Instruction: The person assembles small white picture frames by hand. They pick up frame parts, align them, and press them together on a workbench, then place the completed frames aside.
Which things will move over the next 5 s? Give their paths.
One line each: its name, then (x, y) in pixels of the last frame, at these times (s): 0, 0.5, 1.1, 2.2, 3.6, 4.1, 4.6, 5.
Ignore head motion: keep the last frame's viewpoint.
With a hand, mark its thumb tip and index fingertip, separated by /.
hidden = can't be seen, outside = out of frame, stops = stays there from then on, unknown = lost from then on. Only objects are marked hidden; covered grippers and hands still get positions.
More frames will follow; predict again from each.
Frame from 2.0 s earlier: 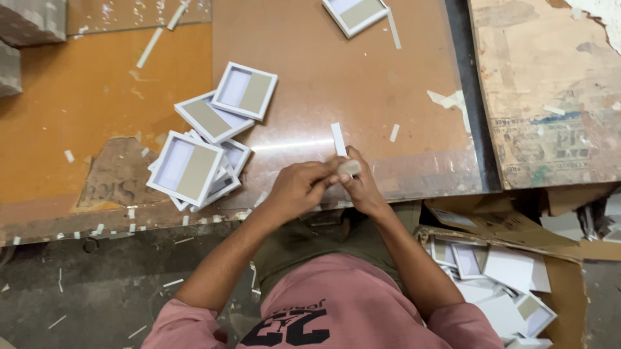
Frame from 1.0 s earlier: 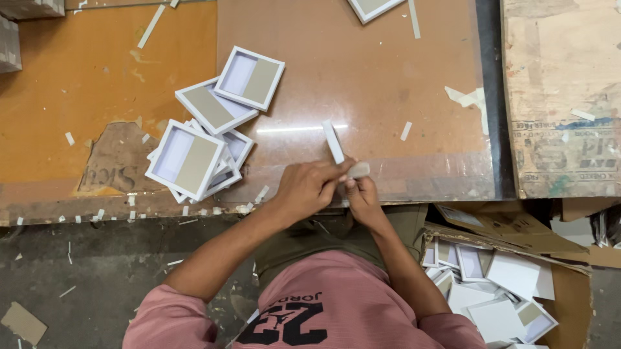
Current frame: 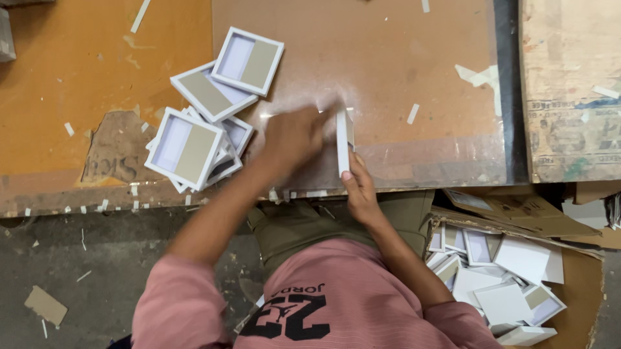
flat wooden smoothing stick: (325, 109) (355, 180) (335, 105) (319, 168) (317, 150) (305, 120) (311, 126) (315, 144)
small white square frame: (344, 142) (341, 145) (368, 134) (484, 233) (449, 255) (449, 255) hidden hidden
small white square frame: outside outside outside outside (334, 97) (336, 101) (363, 127) (368, 128)
left hand: (328, 120)/(340, 101) (336, 187)/(359, 169) (353, 110)/(361, 106) (333, 180)/(342, 169) (332, 149)/(341, 133) (314, 125)/(321, 110) (318, 137)/(326, 126) (325, 148)/(338, 141)
right hand: (347, 176)/(346, 155) (345, 179)/(348, 167) (359, 169)/(424, 136) (473, 245)/(545, 216) (359, 146)/(342, 112) (355, 151)/(346, 112) (354, 160)/(345, 146) (348, 163)/(353, 150)

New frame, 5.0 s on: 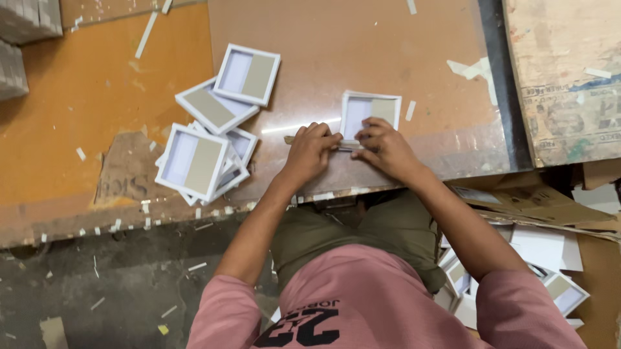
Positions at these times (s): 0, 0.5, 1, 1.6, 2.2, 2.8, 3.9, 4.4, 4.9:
flat wooden smoothing stick: (320, 142) (320, 119) (352, 117) (354, 121) (341, 143) (344, 117) (348, 190) (345, 160) (297, 106)
small white square frame: (371, 121) (380, 131) (386, 141) (397, 139) (392, 137) (385, 133) (383, 122) (354, 159) (336, 155)
left hand: (329, 146)/(342, 138) (330, 119)/(340, 112) (362, 119)/(368, 115) (365, 119)/(374, 111) (347, 156)/(356, 148) (347, 124)/(355, 113) (346, 197)/(356, 185) (335, 169)/(344, 146) (307, 129)/(305, 109)
right hand: (354, 158)/(358, 145) (362, 170)/(376, 155) (375, 188)/(388, 161) (383, 172)/(392, 146) (380, 176)/(394, 127) (400, 165)/(395, 157) (381, 157)/(389, 136) (370, 176)/(358, 162) (353, 184)/(344, 166)

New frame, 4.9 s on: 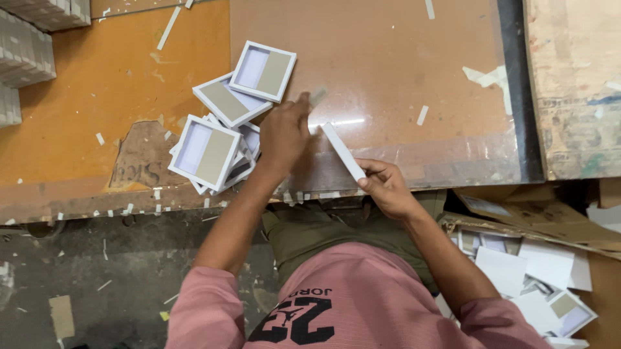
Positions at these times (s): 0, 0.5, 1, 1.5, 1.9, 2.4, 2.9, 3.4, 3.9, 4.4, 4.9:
flat wooden smoothing stick: (309, 105) (353, 185) (310, 139) (344, 177) (365, 177) (349, 155) (375, 183) (345, 126) (393, 123) (378, 123) (355, 178)
small white square frame: (343, 153) (338, 155) (339, 163) (331, 150) (348, 151) (350, 163) (358, 160) (384, 154) (403, 154) (397, 148) (391, 154)
left hand: (317, 127)/(316, 108) (356, 189)/(359, 172) (321, 131)/(307, 151) (363, 179)/(344, 153) (355, 179)/(363, 163) (357, 162)/(340, 136) (368, 196)/(370, 181) (340, 134)/(343, 123) (413, 130)/(419, 125) (398, 131)/(406, 122) (366, 195)/(375, 188)
right hand: (359, 185)/(351, 166) (344, 185)/(346, 172) (343, 177)/(344, 177) (349, 200)/(363, 144) (352, 178)/(353, 152) (349, 192)/(352, 163) (355, 191)/(361, 161) (378, 172)/(396, 160) (376, 180)/(434, 151) (373, 186)/(432, 149) (372, 192)/(425, 154)

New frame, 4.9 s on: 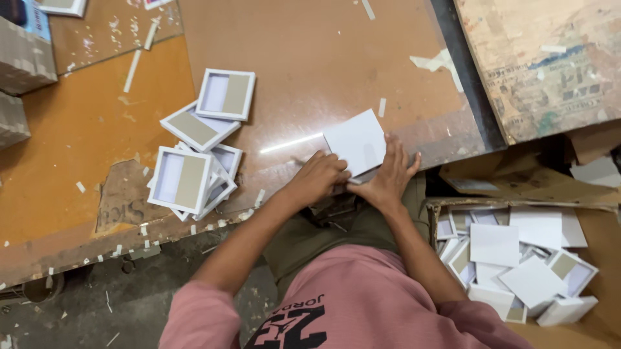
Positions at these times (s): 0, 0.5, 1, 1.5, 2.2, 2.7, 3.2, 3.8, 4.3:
flat wooden smoothing stick: (325, 171) (300, 150) (353, 77) (345, 117) (314, 155) (286, 175) (277, 139) (291, 133) (290, 141)
small white square frame: (357, 142) (349, 102) (349, 92) (366, 77) (378, 95) hidden hidden hidden (447, 244)
small white square frame: (226, 94) (226, 94) (226, 94) (226, 94) (226, 94) (226, 94) (291, 113) (294, 122) (286, 131)
left hand: (339, 186)/(346, 177) (302, 151)/(304, 142) (367, 68)/(370, 66) (357, 121)/(363, 119) (332, 157)/(336, 146) (307, 164)/(299, 153) (272, 157)/(271, 131) (283, 145)/(288, 123) (281, 152)/(283, 125)
right hand: (346, 183)/(387, 137) (386, 133)/(404, 127) (353, 127)/(385, 75) (360, 125)/(370, 85) (371, 132)/(386, 106) (282, 142)/(276, 100) (307, 106)/(290, 123) (306, 154)/(297, 135) (301, 148)/(293, 135)

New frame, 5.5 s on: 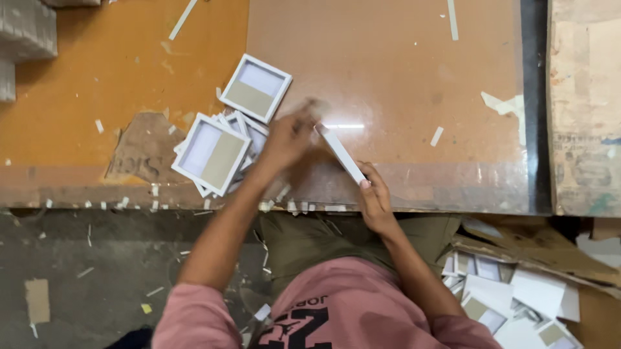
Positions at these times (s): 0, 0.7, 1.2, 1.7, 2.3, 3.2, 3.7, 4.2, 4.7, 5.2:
flat wooden smoothing stick: (309, 113) (295, 100) (354, 170) (315, 115) (347, 173) (313, 227) (357, 181) (353, 171) (360, 196) (351, 166)
small white square frame: (343, 155) (350, 156) (355, 190) (368, 164) (359, 152) hidden hidden hidden hidden hidden
small white square frame: (211, 153) (211, 153) (211, 153) (211, 153) (211, 153) (197, 147) (351, 161) (363, 149) (342, 165) (358, 164)
left hand: (313, 114)/(315, 98) (304, 100)/(301, 90) (355, 183)/(353, 163) (327, 130)/(321, 109) (370, 178)/(373, 171) (303, 232)/(310, 220) (352, 191)/(359, 171) (335, 173)/(342, 165) (354, 203)/(368, 184) (344, 173)/(350, 157)
right hand: (358, 176)/(350, 160) (354, 172)/(352, 168) (386, 206)/(358, 183) (368, 179)/(369, 165) (358, 186)/(409, 135) (197, 198)/(188, 159) (385, 179)/(348, 155) (354, 191)/(350, 174) (358, 203)/(350, 187) (350, 197)/(355, 174)

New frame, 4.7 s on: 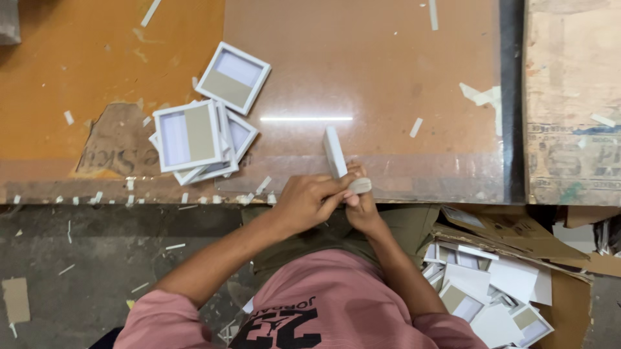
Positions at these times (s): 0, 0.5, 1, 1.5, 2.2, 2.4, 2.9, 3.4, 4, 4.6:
flat wooden smoothing stick: (353, 187) (343, 156) (327, 186) (264, 100) (358, 189) (305, 113) (371, 209) (321, 102) (354, 191) (323, 188)
small white square frame: (335, 155) (354, 152) (312, 163) (317, 153) (334, 172) (347, 177) (353, 186) (379, 169) (385, 155) (388, 174)
left hand: (347, 194)/(361, 175) (336, 163)/(342, 146) (323, 196)/(327, 176) (272, 112)/(272, 100) (355, 201)/(359, 171) (311, 136)/(312, 100) (373, 223)/(370, 187) (325, 119)/(328, 92) (354, 194)/(366, 187) (335, 201)/(350, 196)
right hand: (352, 194)/(343, 178) (344, 187)/(348, 164) (315, 187)/(319, 169) (318, 168)/(323, 166) (340, 193)/(343, 165) (348, 186)/(349, 168) (358, 225)/(365, 178) (374, 175)/(403, 163) (364, 190)/(421, 155) (376, 204)/(435, 176)

